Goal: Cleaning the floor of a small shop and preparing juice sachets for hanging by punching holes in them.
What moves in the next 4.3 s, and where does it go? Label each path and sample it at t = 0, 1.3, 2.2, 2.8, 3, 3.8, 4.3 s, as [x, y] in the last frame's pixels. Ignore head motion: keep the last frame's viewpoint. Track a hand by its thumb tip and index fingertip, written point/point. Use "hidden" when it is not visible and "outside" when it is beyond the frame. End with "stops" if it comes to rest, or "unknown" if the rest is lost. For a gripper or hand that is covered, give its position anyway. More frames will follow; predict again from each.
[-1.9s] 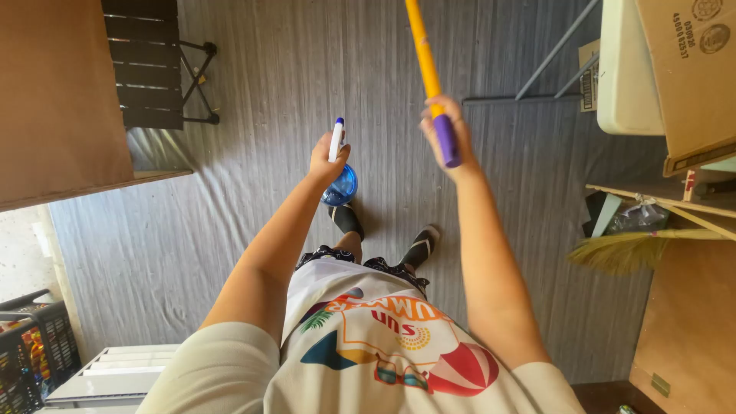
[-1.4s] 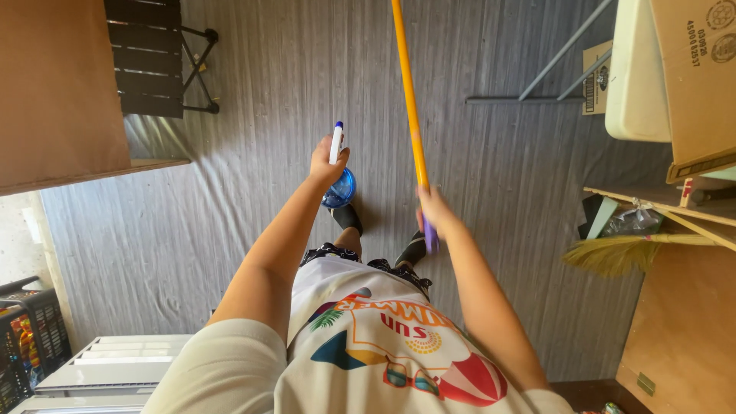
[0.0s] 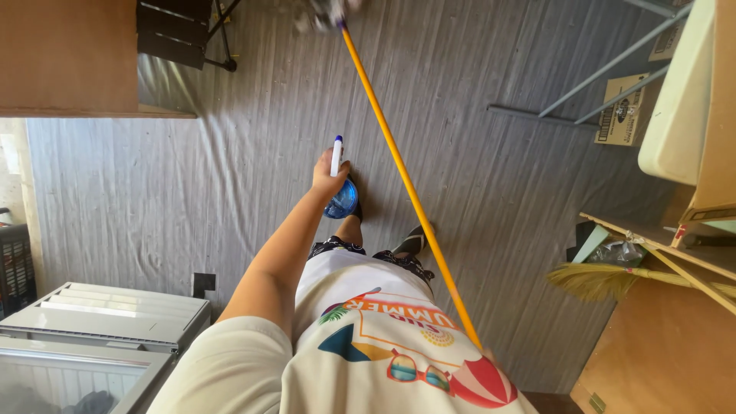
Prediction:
string mop with yellow handle: [397, 161] [389, 102] [373, 87] outside [337, 15] [356, 64] [309, 1]
blue spray bottle with white nozzle: [339, 189] [335, 90] [333, 71] stops
left hand: [346, 164]/[340, 150] [333, 76]/[319, 66] [330, 60]/[315, 52] stops
right hand: [462, 311]/[468, 314] [487, 198]/[495, 201] [483, 210]/[490, 215] [342, 10]/[351, 12] [394, 101]/[401, 98] [458, 158]/[466, 151] [343, 34]/[348, 28]

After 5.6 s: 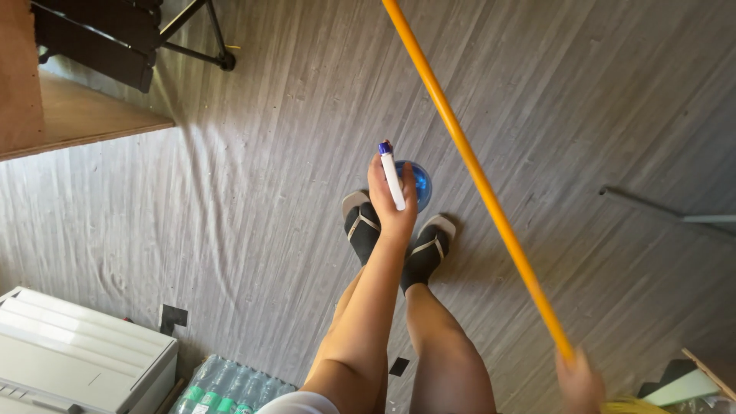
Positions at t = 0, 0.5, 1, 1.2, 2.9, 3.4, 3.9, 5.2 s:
string mop with yellow handle: [466, 149] [442, 117] [483, 249] [478, 113] hidden hidden hidden hidden
blue spray bottle with white nozzle: [406, 184] [421, 239] [463, 324] [466, 358] hidden hidden hidden hidden
left hand: [407, 166]/[385, 147] [419, 213]/[401, 185] [455, 254]/[444, 219] [467, 267]/[468, 223] unknown
right hand: [553, 330]/[568, 336] [488, 321]/[496, 333] outside outside unknown

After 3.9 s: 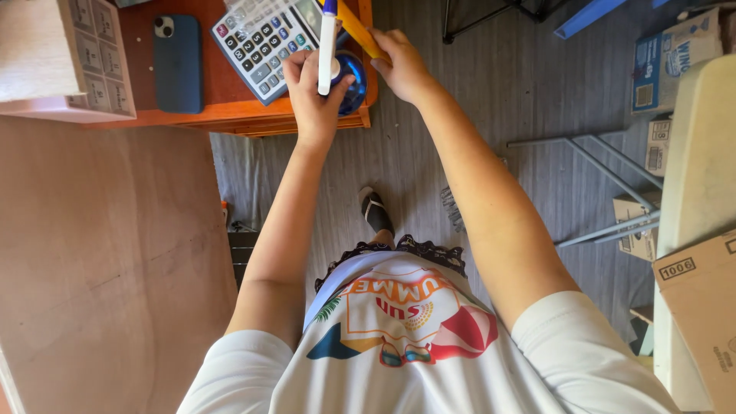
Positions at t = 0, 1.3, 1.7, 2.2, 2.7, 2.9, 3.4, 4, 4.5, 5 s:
string mop with yellow handle: [362, 37] outside outside outside outside outside hidden hidden hidden hidden
blue spray bottle with white nozzle: [342, 74] outside outside outside outside outside outside outside hidden hidden
left hand: [349, 79]/[326, 53] [688, 37]/outside outside outside outside outside outside outside outside outside
right hand: [371, 59]/[368, 29] outside outside outside outside outside outside/[707, 411] outside outside outside

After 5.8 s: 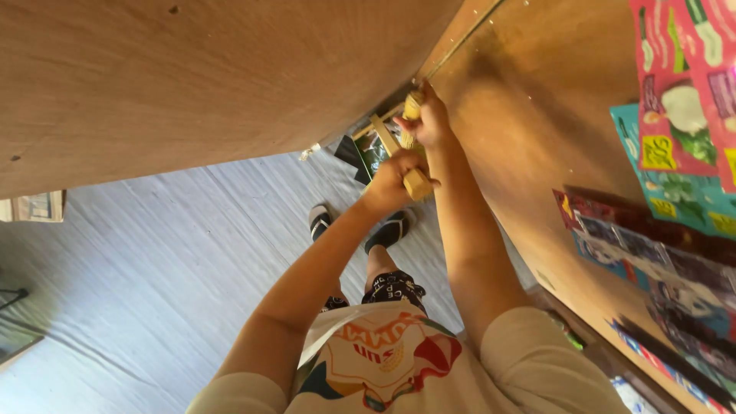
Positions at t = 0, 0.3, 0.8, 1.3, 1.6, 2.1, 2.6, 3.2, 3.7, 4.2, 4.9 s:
straw broom: [411, 121] [417, 195] [402, 230] [357, 263] [271, 283] [143, 309] [70, 321] [34, 312] outside outside [8, 200]
green dustpan with wooden handle: [382, 149] [391, 138] [385, 182] [337, 240] [264, 261] [155, 294] [108, 312] [85, 304] [94, 303] [79, 302] [56, 301]
left hand: [436, 188]/[427, 176] [426, 185]/[415, 172] [347, 241]/[338, 237] [228, 340]/[231, 342] outside outside outside outside outside unknown
right hand: [425, 80]/[411, 86] [431, 236]/[423, 233] [386, 330]/[390, 313] [357, 383]/[360, 366] [268, 401]/[269, 374] outside/[102, 391] outside outside outside outside outside

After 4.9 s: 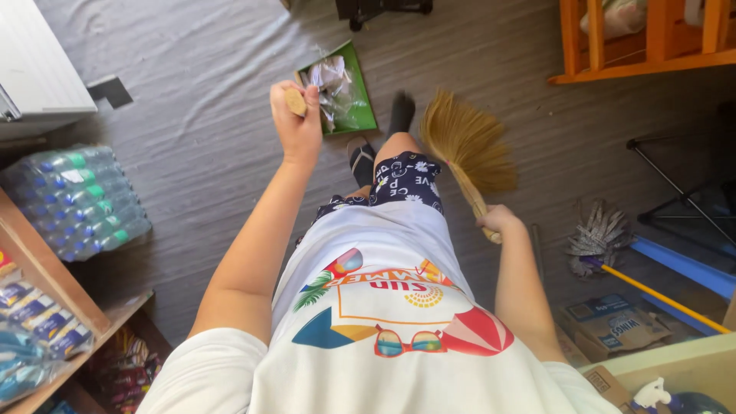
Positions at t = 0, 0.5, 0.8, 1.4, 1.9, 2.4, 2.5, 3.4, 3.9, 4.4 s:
straw broom: [462, 167] [464, 161] [464, 165] [493, 216] [465, 214] [492, 68] [497, 40] [344, 37] [456, 34] [352, 38]
green dustpan with wooden handle: [338, 92] [351, 91] [355, 86] [372, 75] [375, 78] [331, 78] [318, 79] [282, 82] [294, 94] [298, 95]
left hand: [313, 85]/[298, 91] [339, 74]/[322, 82] [338, 77]/[324, 85] [339, 72]/[328, 84] [338, 69]/[326, 84] [280, 92]/[271, 106] [270, 98]/[263, 111] [285, 110]/[276, 123] [270, 113]/[264, 125] [261, 115]/[256, 128]
right hand: [478, 224]/[479, 212] [471, 210]/[477, 206] [469, 217]/[478, 212] [488, 268]/[498, 253] [496, 285]/[497, 268] [513, 185]/[536, 152] [499, 112]/[509, 89] [396, 99]/[390, 85] [518, 107]/[523, 76] [371, 85]/[372, 72]

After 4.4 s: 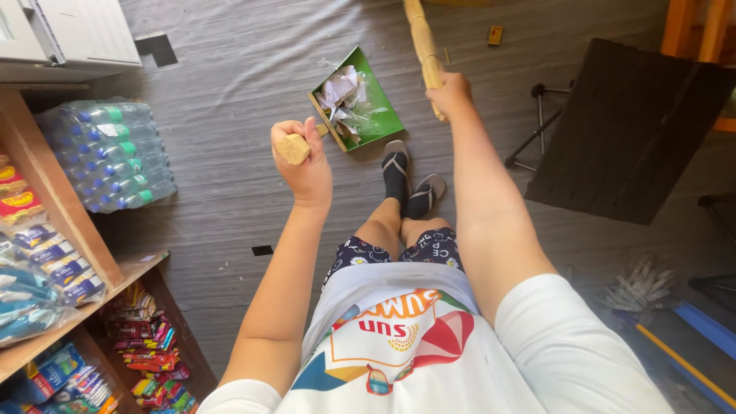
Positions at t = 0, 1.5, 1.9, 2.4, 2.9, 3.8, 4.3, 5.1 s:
straw broom: [421, 34] [452, 29] [498, 15] [397, 54] [473, 61] [461, 100] [373, 132] [318, 157]
green dustpan with wooden handle: [355, 102] [321, 111] [308, 111] [314, 117] [315, 128] [320, 142] [293, 153] [244, 171]
left hand: [309, 120]/[301, 133] [266, 130]/[261, 144] [272, 121]/[266, 136] [277, 121]/[272, 135] [277, 121]/[273, 135] [278, 116]/[267, 124] [244, 125]/[227, 127] [193, 143]/[184, 148]
right hand: [431, 92]/[435, 76] [460, 76]/[470, 57] [541, 75]/[542, 34] [471, 103]/[462, 82] [479, 98]/[484, 78] [473, 157]/[478, 138] [449, 251]/[457, 226] [428, 275]/[435, 246]

